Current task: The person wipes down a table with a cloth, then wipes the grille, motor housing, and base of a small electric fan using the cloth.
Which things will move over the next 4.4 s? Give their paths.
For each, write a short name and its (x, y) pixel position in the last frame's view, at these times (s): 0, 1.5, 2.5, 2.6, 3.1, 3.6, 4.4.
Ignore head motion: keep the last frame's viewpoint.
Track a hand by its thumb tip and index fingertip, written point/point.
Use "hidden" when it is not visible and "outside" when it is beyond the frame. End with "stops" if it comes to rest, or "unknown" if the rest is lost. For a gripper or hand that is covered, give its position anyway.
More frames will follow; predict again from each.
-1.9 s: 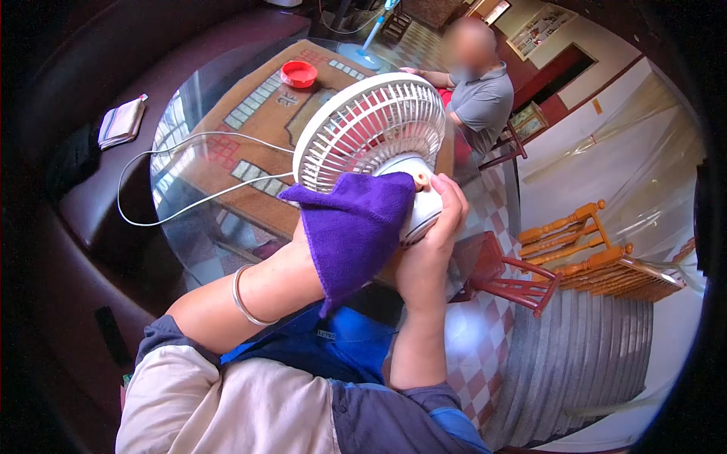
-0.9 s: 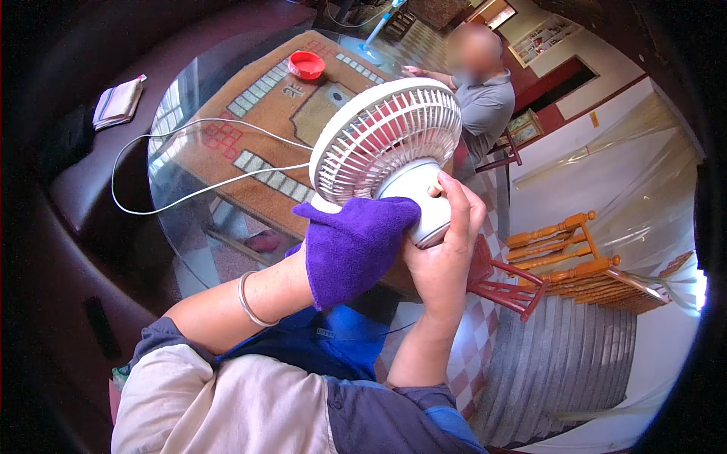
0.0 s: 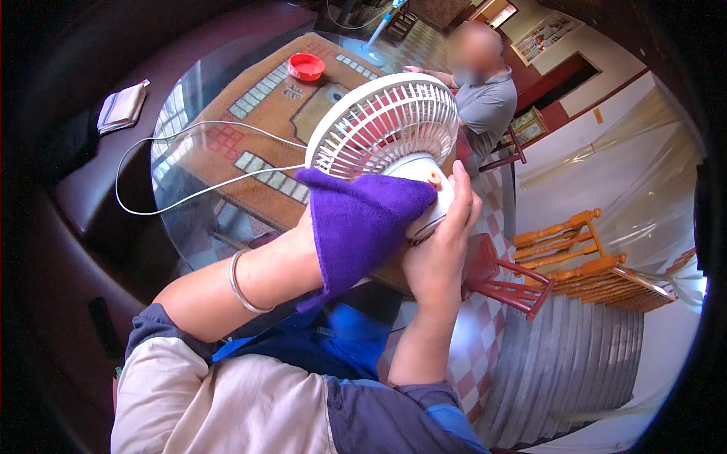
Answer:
purple cloth: (359, 225) (380, 186) (327, 230) (333, 223) (329, 224) (341, 216) (308, 263)
left hand: (399, 229)/(420, 199) (407, 220)/(441, 184) (369, 227)/(381, 186) (378, 223)/(388, 185) (373, 224)/(381, 181) (383, 212)/(394, 186) (354, 263)/(361, 249)
right hand: (410, 220)/(462, 163) (390, 227)/(459, 170) (394, 223)/(458, 168) (393, 223)/(457, 168) (392, 223)/(455, 167) (392, 222)/(457, 167) (397, 264)/(460, 225)

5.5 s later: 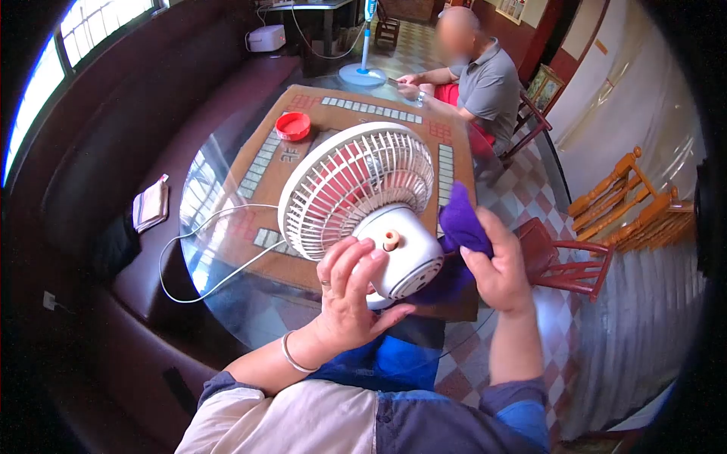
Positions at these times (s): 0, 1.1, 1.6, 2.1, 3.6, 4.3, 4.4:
purple cloth: (458, 233) (435, 221) (422, 301) (420, 361) (333, 304) (331, 310) (324, 292)
small white electric fan: (366, 213) (369, 208) (369, 207) (376, 227) stops
left hand: (410, 307)/(380, 251) (404, 296)/(385, 256) (400, 301)/(377, 253) (349, 351)/(353, 329) (350, 324)/(348, 294) (349, 324)/(350, 298) (339, 308)/(341, 282)
right hand: (466, 249)/(459, 214) (441, 227)/(421, 205) (429, 282)/(430, 253) (467, 341)/(448, 311) (375, 324)/(374, 291) stops

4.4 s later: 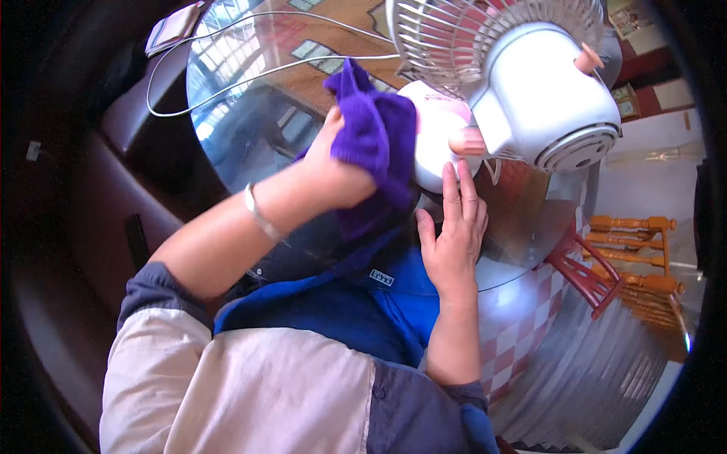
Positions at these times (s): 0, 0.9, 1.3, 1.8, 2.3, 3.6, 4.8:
purple cloth: (373, 142) (390, 155) (383, 151) (406, 134) (343, 122) (429, 252) (462, 261)
left hand: (384, 172)/(403, 137) (409, 185)/(425, 151) (404, 190)/(421, 147) (413, 162)/(433, 127) (361, 161)/(366, 113) (420, 300)/(443, 286) (432, 122)/(446, 108)
right hand: (421, 213)/(449, 165) (422, 215)/(449, 168) (422, 216)/(449, 169) (421, 215)/(450, 168) (421, 213)/(448, 168) (503, 299)/(489, 280) (511, 249)/(517, 230)

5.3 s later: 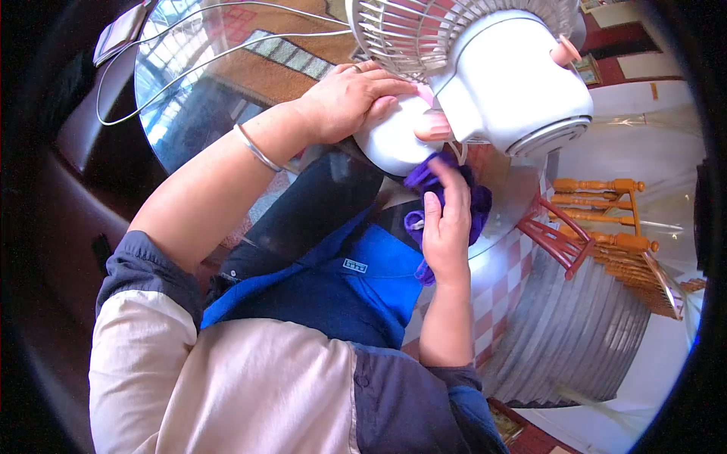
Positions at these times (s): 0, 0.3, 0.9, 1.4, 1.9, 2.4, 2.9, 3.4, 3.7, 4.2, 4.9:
purple cloth: (448, 210) (435, 181) (474, 192) (478, 196) (466, 215) (463, 204) (464, 210) (499, 195) (481, 174) (485, 170) (488, 176)
small white electric fan: (475, 62) (473, 64) (470, 66) (460, 69) hidden hidden hidden hidden hidden hidden (406, 35)
right hand: (425, 193)/(430, 163) (387, 201)/(403, 154) (392, 181)/(443, 138) (387, 184)/(444, 137) (359, 201)/(420, 143) (350, 223)/(422, 152) (362, 249)/(415, 180) (468, 184)/(476, 162) (438, 162)/(430, 144) (419, 207)/(414, 147) (442, 194)/(440, 158)

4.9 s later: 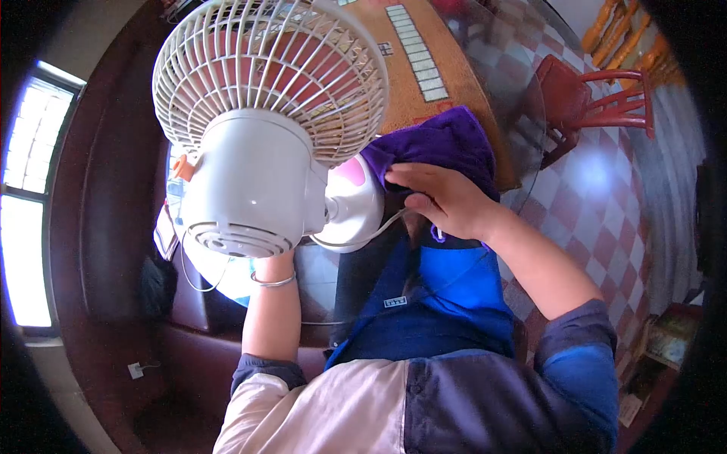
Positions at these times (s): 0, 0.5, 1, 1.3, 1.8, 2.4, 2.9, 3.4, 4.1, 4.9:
purple cloth: (441, 153) (430, 138) (404, 128) (436, 146) (482, 179) (425, 130) (414, 191) (483, 121) (478, 87) (384, 209)
small white electric fan: (273, 142) (269, 143) (271, 141) (302, 143) (307, 142) (256, 117) (262, 121) (286, 117) (297, 125) (316, 110)
left hand: (273, 177)/(266, 161) (281, 180)/(275, 164) (280, 182)/(275, 166) (282, 181)/(276, 164) (279, 177)/(273, 161) (301, 178)/(303, 167) (305, 179)/(309, 163) (318, 172)/(304, 157) (315, 172)/(303, 158) (299, 162)/(295, 145)
right hand: (403, 212)/(391, 178) (371, 187)/(363, 151) (313, 175)/(295, 153) (380, 158)/(363, 145) (468, 235)/(459, 207) (375, 151)/(359, 134) (386, 247)/(355, 230) (435, 148)/(426, 119) (442, 107)/(432, 79) (339, 225)/(330, 201)

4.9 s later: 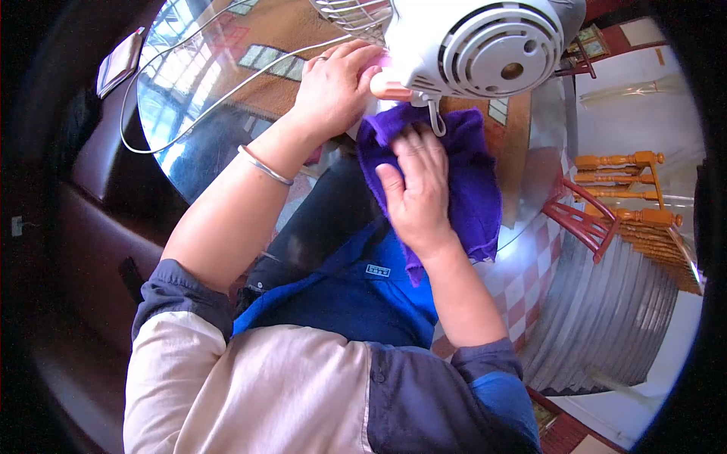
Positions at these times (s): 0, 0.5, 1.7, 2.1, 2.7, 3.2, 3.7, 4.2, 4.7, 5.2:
purple cloth: (449, 182) (470, 173) (427, 228) (233, 260) (326, 114) (321, 84) (327, 147) (330, 89) (311, 116) (325, 122)
small white electric fan: (437, 48) (448, 50) (438, 7) (438, 7) outside stops
left hand: (375, 72)/(377, 54) (374, 72)/(374, 52) (261, 155)/(280, 158) (318, 244)/(305, 191) (389, 85)/(393, 70) (398, 57)/(400, 37) (383, 115)/(388, 97) outside (363, 94)/(365, 63) (377, 100)/(387, 49)
right hand: (384, 164)/(393, 135) (400, 132)/(424, 93) (412, 240)/(393, 210) (338, 279)/(343, 219) (372, 151)/(404, 68) (375, 140)/(419, 70) (375, 136)/(421, 65) (371, 142)/(441, 58) (370, 141)/(451, 62) (371, 150)/(437, 59)

